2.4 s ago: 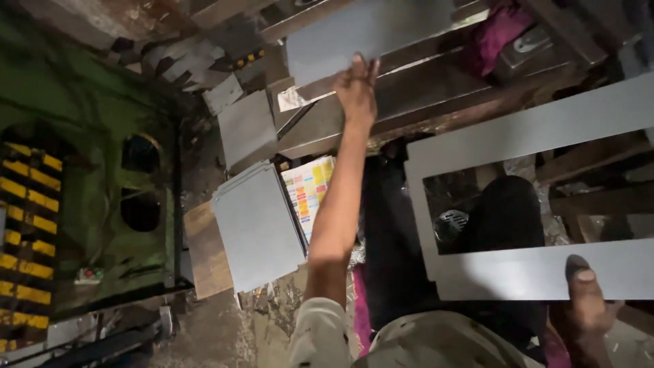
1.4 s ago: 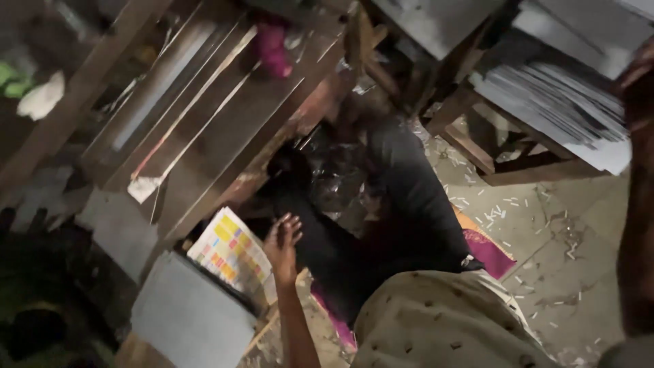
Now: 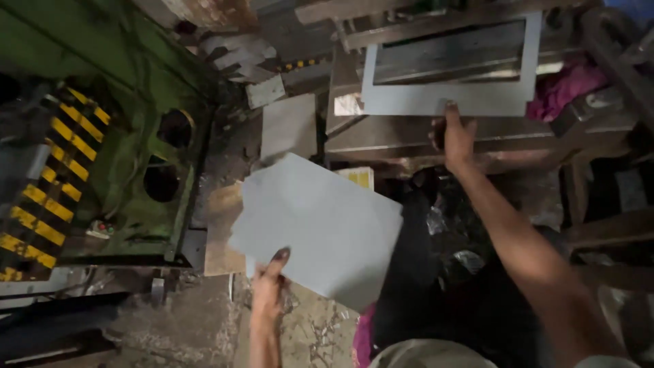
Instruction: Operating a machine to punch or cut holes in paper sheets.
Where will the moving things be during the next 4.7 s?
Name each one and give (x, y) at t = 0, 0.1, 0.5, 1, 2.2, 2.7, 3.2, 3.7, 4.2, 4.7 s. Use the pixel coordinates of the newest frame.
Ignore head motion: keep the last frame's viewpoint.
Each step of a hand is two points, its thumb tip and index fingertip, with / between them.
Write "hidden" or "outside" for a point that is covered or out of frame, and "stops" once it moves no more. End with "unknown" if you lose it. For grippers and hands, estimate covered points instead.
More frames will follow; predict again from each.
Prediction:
grey sheet: (450, 56) (453, 57) (469, 113) (607, 245) outside hidden hidden hidden hidden hidden
grey sheet: (319, 227) (340, 226) (365, 198) (439, 63) (459, 47) hidden hidden hidden hidden (448, 55)
grey sheet: hidden (279, 217) (279, 217) (279, 217) (279, 217) (279, 217) (292, 227) (276, 220) (304, 228) (360, 229)
left hand: (283, 253)/(283, 248) (306, 250)/(308, 245) (343, 226)/(338, 222) (419, 100)/(417, 99) (437, 219)/(441, 217) (302, 198)/(283, 188) (325, 225)/(300, 210) (276, 191)/(246, 193) (323, 233)/(309, 219) (329, 265)/(331, 250)
right hand: (452, 100)/(439, 114) (457, 102)/(446, 114) (462, 175)/(466, 161) (590, 301)/(556, 300) outside (540, 269)/(521, 275) (456, 255)/(453, 250) (461, 270)/(456, 274) (457, 259)/(457, 257) (505, 48)/(472, 82)

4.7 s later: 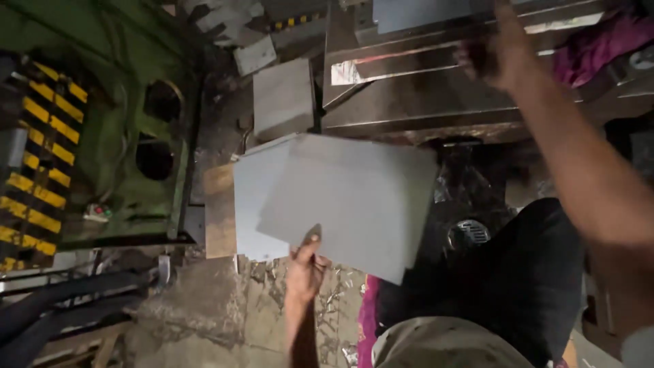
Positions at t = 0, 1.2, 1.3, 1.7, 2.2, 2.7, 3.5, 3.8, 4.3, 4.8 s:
grey sheet: (439, 8) (564, 224) (559, 229) (648, 252) outside hidden hidden hidden hidden hidden
grey sheet: (347, 204) (457, 0) outside outside outside hidden hidden (456, 6) (544, 149) (580, 217)
grey sheet: (257, 194) (257, 194) (257, 194) (257, 194) (257, 194) (257, 194) (240, 202) (329, 214) (412, 123) outside
left hand: (316, 243)/(319, 227) (440, 25)/(435, 37) (444, 8)/(447, 20) (482, 49)/(482, 51) (454, 202)/(460, 199) (294, 168)/(281, 168) (242, 229)/(244, 240) (293, 250)/(291, 238) (390, 184)/(386, 167) (438, 28)/(432, 47)
right hand: outside/(466, 41) (574, 306)/(582, 301) (564, 317)/(570, 311) (615, 337)/(637, 331) outside (510, 252)/(494, 257) (495, 59)/(469, 93) outside/(447, 23) (517, 236)/(535, 219) (568, 291)/(564, 284)

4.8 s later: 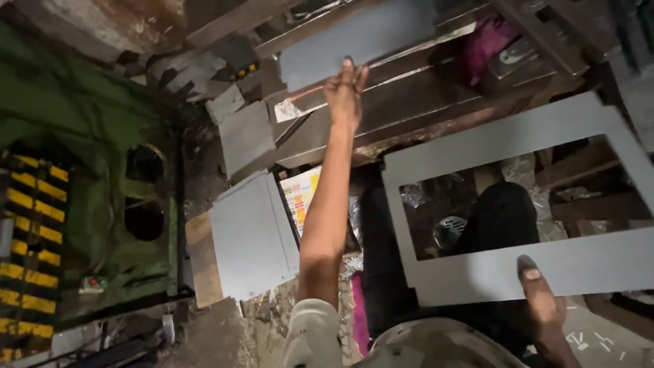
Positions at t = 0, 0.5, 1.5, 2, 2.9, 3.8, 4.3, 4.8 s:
grey sheet: (521, 199) (582, 216) hidden hidden hidden hidden hidden hidden
grey sheet: (358, 41) (326, 55) (326, 55) (326, 55) (433, 133) (546, 203) (585, 222) outside
grey sheet: (252, 235) (252, 235) (252, 235) (263, 236) (259, 199) (369, 36) (374, 26) (374, 26)
left hand: (347, 63)/(348, 79) (392, 68)/(400, 64) (278, 202)/(265, 203) (315, 229)/(271, 226) (243, 252)/(234, 248) (350, 59)/(353, 67) (387, 60)/(393, 56) (424, 198)/(429, 195)
right hand: (530, 271)/(527, 264) (557, 299)/(569, 287) (475, 241)/(467, 251) (411, 49)/(398, 81) (474, 198)/(479, 177) (603, 291)/(603, 279) (642, 304)/(634, 294) outside

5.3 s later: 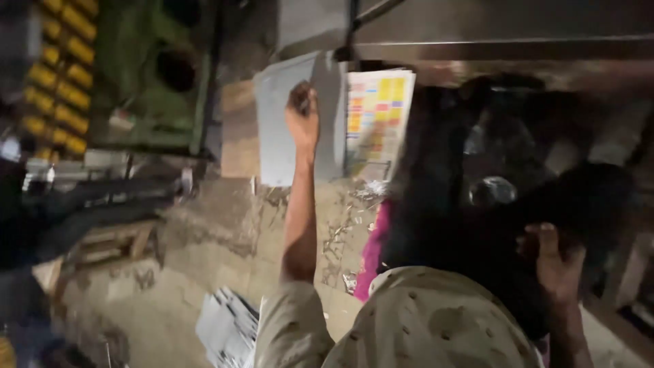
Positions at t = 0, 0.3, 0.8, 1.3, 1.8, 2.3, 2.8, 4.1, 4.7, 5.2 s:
grey sheet: hidden hidden hidden outside (644, 109) (640, 197) (602, 208) outside hidden hidden
grey sheet: (296, 123) (319, 136) (251, 96) (384, 130) (453, 50) outside outside outside hidden hidden
grey sheet: hidden hidden hidden (296, 126) (296, 126) (296, 126) (296, 126) (296, 126) (314, 126) (263, 104)
left hand: (320, 97)/(314, 95) (374, 134)/(327, 119) (242, 134)/(250, 137) (350, 171)/(348, 155) (417, 119)/(420, 125) (537, 26)/(531, 35) outside (452, 166)/(456, 160) (377, 140)/(335, 118) (246, 143)/(252, 153)
right hand: (563, 236)/(535, 230) (512, 200)/(498, 206) (587, 84)/(568, 92) outside (561, 207)/(618, 203) (603, 280)/(610, 278) (591, 268)/(576, 269) outside (523, 208)/(505, 214) outside/(585, 19)

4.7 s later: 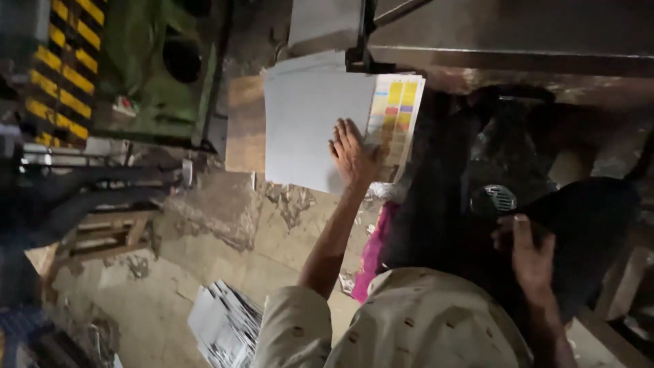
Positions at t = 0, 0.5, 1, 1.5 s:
grey sheet: (319, 128) (270, 103) (395, 152) (446, 98)
left hand: (380, 145)/(340, 121) (252, 140)/(257, 150) (353, 180)/(350, 171) (422, 149)/(419, 155)
right hand: (518, 220)/(501, 226) (614, 22)/(588, 41) outside (588, 220)/(635, 207)

